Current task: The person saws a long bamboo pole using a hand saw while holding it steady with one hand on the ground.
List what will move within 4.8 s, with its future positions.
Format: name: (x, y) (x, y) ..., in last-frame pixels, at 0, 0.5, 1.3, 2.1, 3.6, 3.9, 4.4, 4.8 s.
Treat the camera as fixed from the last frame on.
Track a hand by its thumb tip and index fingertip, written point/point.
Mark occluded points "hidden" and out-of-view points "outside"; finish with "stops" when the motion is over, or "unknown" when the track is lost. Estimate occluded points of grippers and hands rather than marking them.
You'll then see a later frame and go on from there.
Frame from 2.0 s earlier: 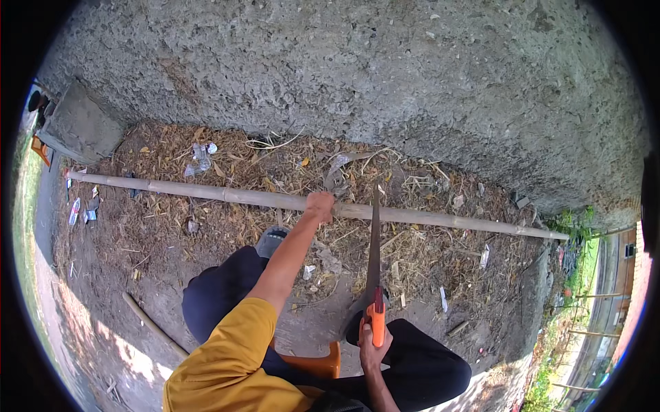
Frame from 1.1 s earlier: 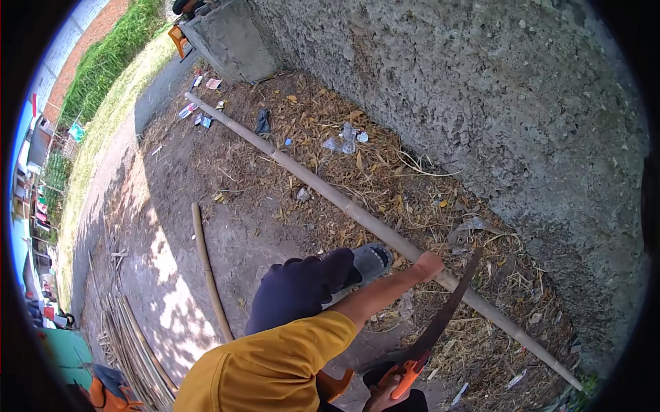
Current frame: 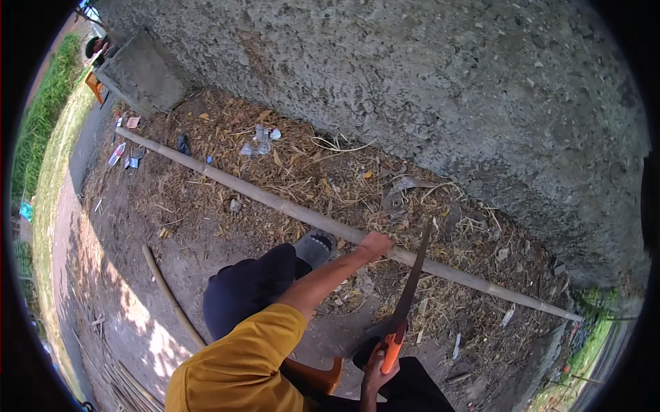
hand saw with orange handle: (406, 299) (388, 295) (381, 287) (379, 284) (370, 302) (379, 290) (385, 278) (379, 300)
left hand: (380, 252)/(385, 244) (373, 239)/(376, 232) (369, 245)/(372, 236) (371, 243)/(372, 237) (368, 245)/(368, 238) (372, 246)/(373, 238) stops
right hand: (382, 351)/(387, 339) (368, 346)/(369, 340) (362, 338)/(362, 334) (351, 335)/(352, 336) (346, 349)/(348, 345) (357, 339)/(356, 340) (363, 332)/(362, 334) (361, 349)/(364, 341)

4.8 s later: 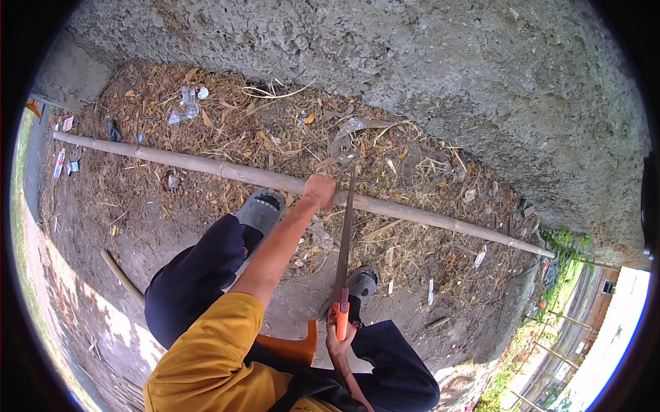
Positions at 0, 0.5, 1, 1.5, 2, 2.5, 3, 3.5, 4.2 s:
hand saw with orange handle: (342, 257) (341, 270) (345, 260) (346, 256) (347, 244) (347, 239) (344, 240) (343, 259) (349, 228)
right hand: (333, 313)/(334, 304) (334, 329)/(333, 320) (336, 319)/(335, 316) (336, 316)/(334, 311) (334, 304)/(332, 302) (334, 300)/(334, 294) (330, 302)/(331, 295) (327, 318)/(331, 305) (333, 296)/(333, 289)

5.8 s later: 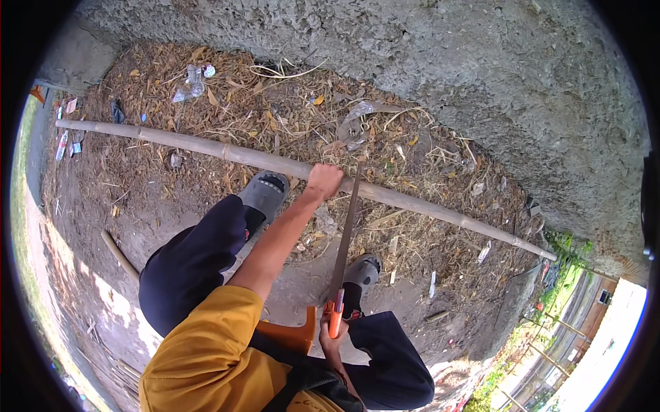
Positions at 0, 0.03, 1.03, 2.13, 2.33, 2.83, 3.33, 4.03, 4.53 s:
hand saw with orange handle: (341, 254) (337, 252) (346, 216) (340, 243) (348, 218) (346, 233) (338, 241) (337, 252) (339, 265)
right hand: (321, 304)/(322, 298) (320, 311)/(322, 302) (327, 281)/(327, 276) (327, 301)/(327, 296) (334, 280)/(333, 280) (330, 297)/(331, 288) (326, 302)/(327, 293) (327, 311)/(326, 303) (330, 324)/(330, 315)

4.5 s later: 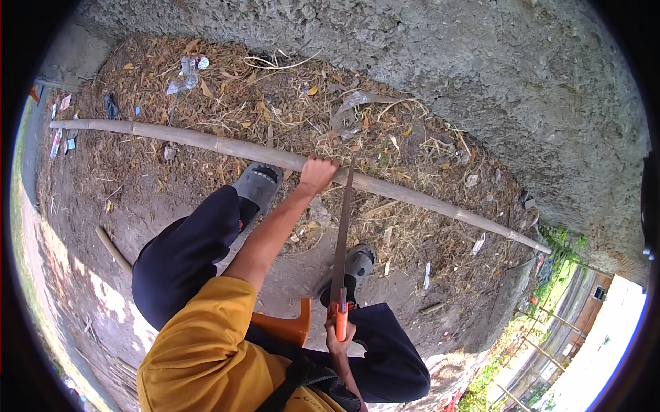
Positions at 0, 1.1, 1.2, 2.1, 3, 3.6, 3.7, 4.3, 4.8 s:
long bamboo pole: (303, 165) (302, 163) (303, 164) (299, 169) (319, 151) stops
hand saw with orange handle: (340, 256) (356, 247) (353, 245) (343, 237) (363, 227) (351, 228) (349, 237) (366, 224) (351, 234)
left hand: (326, 172)/(330, 164) (319, 181)/(325, 169) (324, 179)/(326, 166) (322, 179)/(326, 170) (344, 165)/(351, 153) (336, 164)/(344, 149) stops
right hand: (330, 316)/(330, 307) (347, 311)/(344, 308) (348, 311)/(343, 311) (333, 300)/(331, 299) (347, 295)/(346, 285) (334, 290)/(334, 279) (331, 299)/(332, 289) (347, 284)/(344, 280) (337, 297)/(335, 292)

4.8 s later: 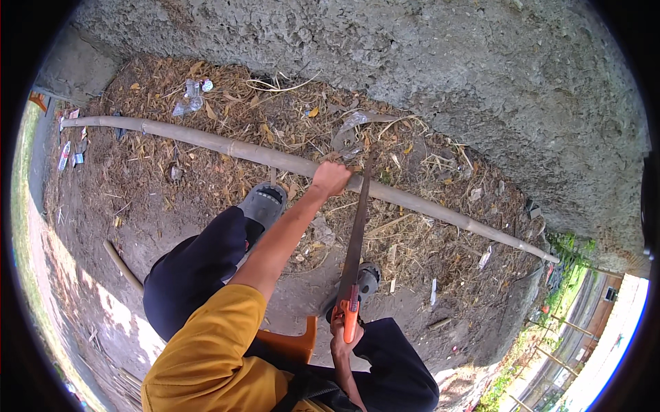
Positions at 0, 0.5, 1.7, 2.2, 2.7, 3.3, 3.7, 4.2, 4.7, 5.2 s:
hand saw with orange handle: (354, 252) (348, 259) (346, 246) (350, 241) (355, 236) (356, 215) (359, 214) (354, 236) (346, 258) (353, 239)
right hand: (340, 314)/(339, 309) (332, 316)/(335, 305) (326, 299)/(327, 292) (331, 304)/(333, 294) (334, 296)/(336, 286) (335, 282)/(335, 272) (339, 276)/(339, 277) (336, 295)/(335, 289) (328, 314)/(333, 301) (335, 302)/(334, 299)

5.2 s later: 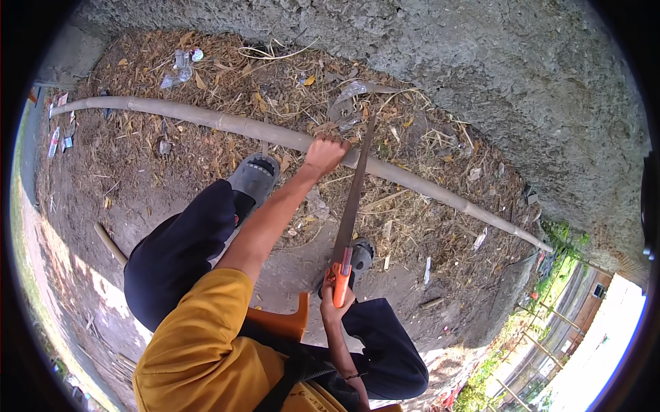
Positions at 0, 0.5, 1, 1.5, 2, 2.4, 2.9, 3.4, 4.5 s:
hand saw with orange handle: (349, 215) (362, 189) (355, 189) (347, 216) (343, 226) (352, 207) (352, 212) (349, 225) (357, 205)
right hand: (328, 281)/(327, 277) (340, 251)/(337, 254) (332, 256)/(332, 251) (328, 275)/(327, 271) (323, 286)/(324, 277) (330, 273)/(329, 271) (330, 276)/(329, 273) (334, 288)/(335, 279) (335, 269)/(335, 268)

